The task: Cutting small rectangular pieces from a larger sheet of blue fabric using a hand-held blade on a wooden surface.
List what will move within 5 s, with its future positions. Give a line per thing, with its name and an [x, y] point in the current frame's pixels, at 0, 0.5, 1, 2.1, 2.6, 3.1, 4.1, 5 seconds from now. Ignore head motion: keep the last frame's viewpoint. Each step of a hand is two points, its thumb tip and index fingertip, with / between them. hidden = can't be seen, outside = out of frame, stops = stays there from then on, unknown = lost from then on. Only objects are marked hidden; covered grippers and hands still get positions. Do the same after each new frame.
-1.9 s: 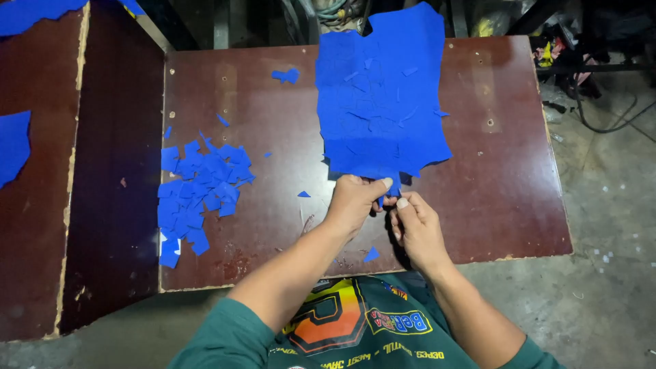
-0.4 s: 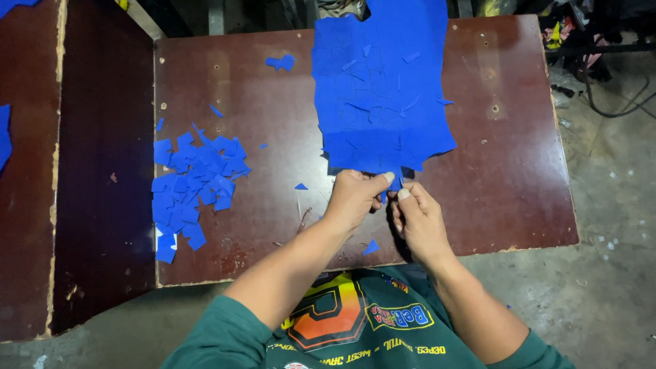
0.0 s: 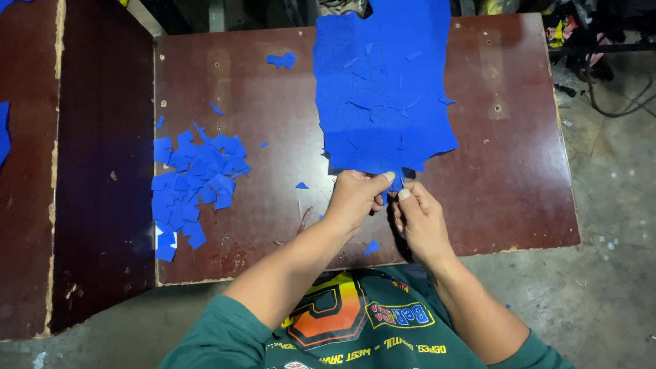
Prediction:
large blue fabric sheet with cut marks: [383, 87] [383, 88] [383, 91] [386, 97] [384, 98] [377, 108] [431, 154] [431, 152]
small red-handled thread snips: [402, 203] [402, 203] [402, 202] [404, 201] [403, 200] [416, 168] [362, 229] [352, 214]
left hand: [390, 178]/[384, 191] [392, 181]/[383, 194] [392, 184]/[385, 196] [397, 192]/[390, 200] [395, 194]/[389, 201] [374, 207]/[371, 213] [330, 197]/[332, 195] [330, 199]/[331, 198]
right hand: [403, 192]/[391, 197] [403, 191]/[391, 198] [401, 188]/[390, 201] [405, 187]/[393, 195] [405, 186]/[394, 199] [423, 150]/[410, 145] [351, 206]/[340, 219] [348, 201]/[336, 211]

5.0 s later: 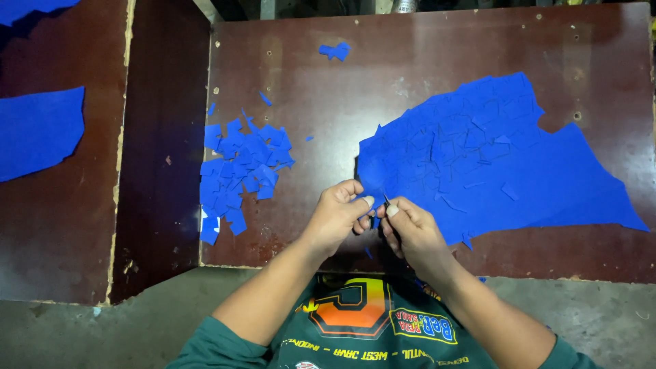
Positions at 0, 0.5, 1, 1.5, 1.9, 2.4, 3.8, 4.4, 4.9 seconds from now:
large blue fabric sheet with cut marks: [490, 162] [491, 163] [492, 163] [492, 163] [493, 163] [493, 160] [492, 157] [487, 160] [489, 187]
small red-handled thread snips: [394, 219] [394, 218] [394, 217] [393, 217] [392, 217] [391, 217] [390, 214] [411, 211] [432, 190]
left hand: [372, 200]/[373, 199] [373, 202]/[374, 202] [374, 201]/[374, 207] [370, 198]/[372, 206] [372, 200]/[372, 211] [369, 196]/[370, 208] [372, 196]/[369, 211] [363, 204]/[364, 201] [377, 164]/[373, 160]
right hand: [391, 206]/[378, 215] [391, 206]/[379, 214] [391, 205]/[383, 224] [391, 205]/[381, 217] [390, 204]/[383, 226] [387, 203]/[379, 225] [385, 200]/[378, 222] [413, 195]/[396, 201] [449, 170]/[436, 163]

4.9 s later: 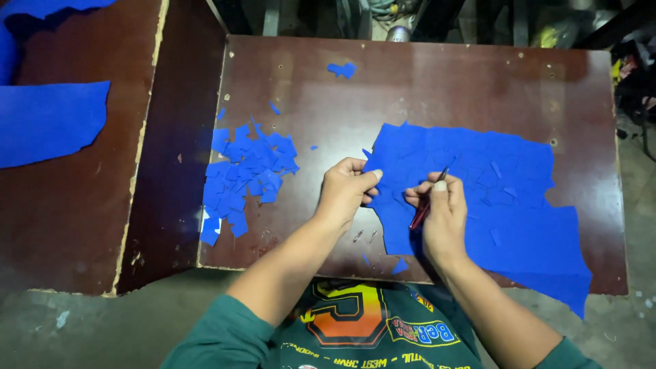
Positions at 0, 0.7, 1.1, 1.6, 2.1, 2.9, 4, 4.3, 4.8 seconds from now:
large blue fabric sheet with cut marks: [480, 200] [474, 200] [468, 194] [459, 188] [449, 189] [444, 186] [438, 189] stops
small red-handled thread snips: [427, 201] [420, 179] [413, 173] [401, 169] [398, 163] stops
left hand: [378, 174]/[373, 171] [381, 142]/[383, 140] [385, 142]/[387, 141] [375, 134]/[381, 135] [373, 140]/[377, 138] [375, 147]/[381, 137] [372, 149]/[374, 144] stops
right hand: [444, 183]/[432, 177] [419, 166]/[405, 162] [412, 161]/[397, 160] [399, 160]/[387, 166] [397, 156]/[386, 163] stops

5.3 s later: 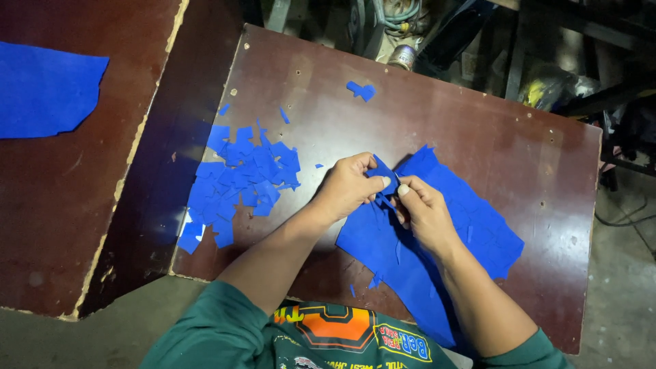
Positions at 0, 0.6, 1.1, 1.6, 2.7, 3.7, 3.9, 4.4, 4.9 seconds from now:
left hand: [383, 183]/[383, 176] [380, 179]/[377, 163] [379, 175]/[379, 167] [378, 175]/[378, 163] [378, 180]/[382, 172] [388, 189]/[390, 181] [386, 187]/[387, 185] [385, 188]/[389, 183] [377, 177]/[383, 175]

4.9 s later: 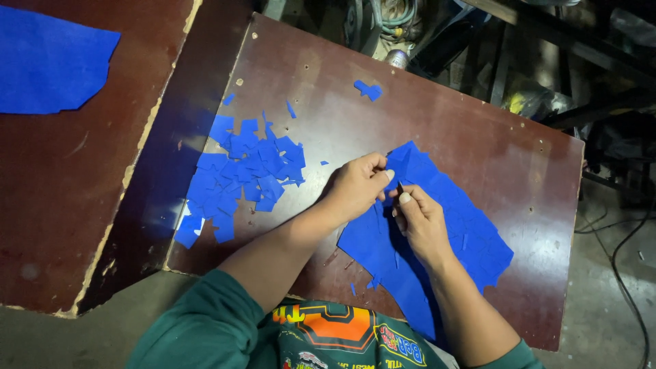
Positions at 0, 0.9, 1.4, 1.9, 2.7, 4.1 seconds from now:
large blue fabric sheet with cut marks: [427, 233] [429, 235] [429, 240] stops
small red-handled thread snips: [401, 199] [401, 199] [401, 205] [407, 209] [400, 214] [398, 208]
left hand: [385, 177]/[390, 175] [385, 172]/[389, 154] [369, 154]/[369, 140] [386, 194]/[388, 177] [382, 185]/[385, 177] [385, 190]/[391, 183]
right hand: [404, 196]/[391, 198] [406, 197]/[391, 196] [405, 204]/[393, 200] [413, 205]/[398, 201] [403, 206]/[388, 207] [400, 203]/[388, 209]

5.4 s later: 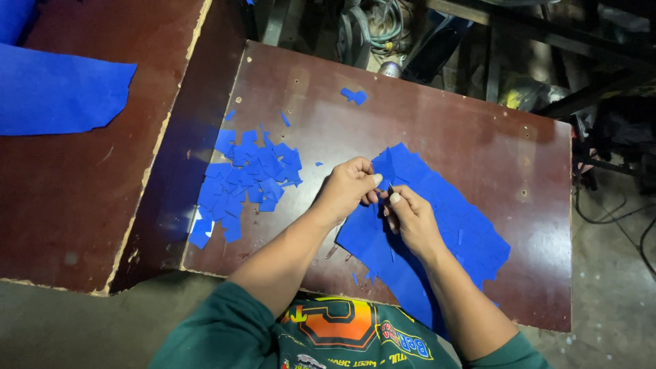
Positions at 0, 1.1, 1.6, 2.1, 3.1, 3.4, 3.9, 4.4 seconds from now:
left hand: [378, 178]/[377, 176] [382, 182]/[380, 183] [384, 182]/[382, 182] [388, 190]/[388, 178] [380, 179]/[379, 173] [381, 179]/[379, 175] [378, 174]/[379, 172] [373, 172]/[371, 168]
right hand: [393, 195]/[380, 198] [394, 197]/[385, 203] [394, 195]/[385, 201] [387, 198]/[387, 199] [398, 193]/[383, 194] [398, 193]/[384, 194] [397, 192]/[384, 191] [402, 193]/[392, 188]

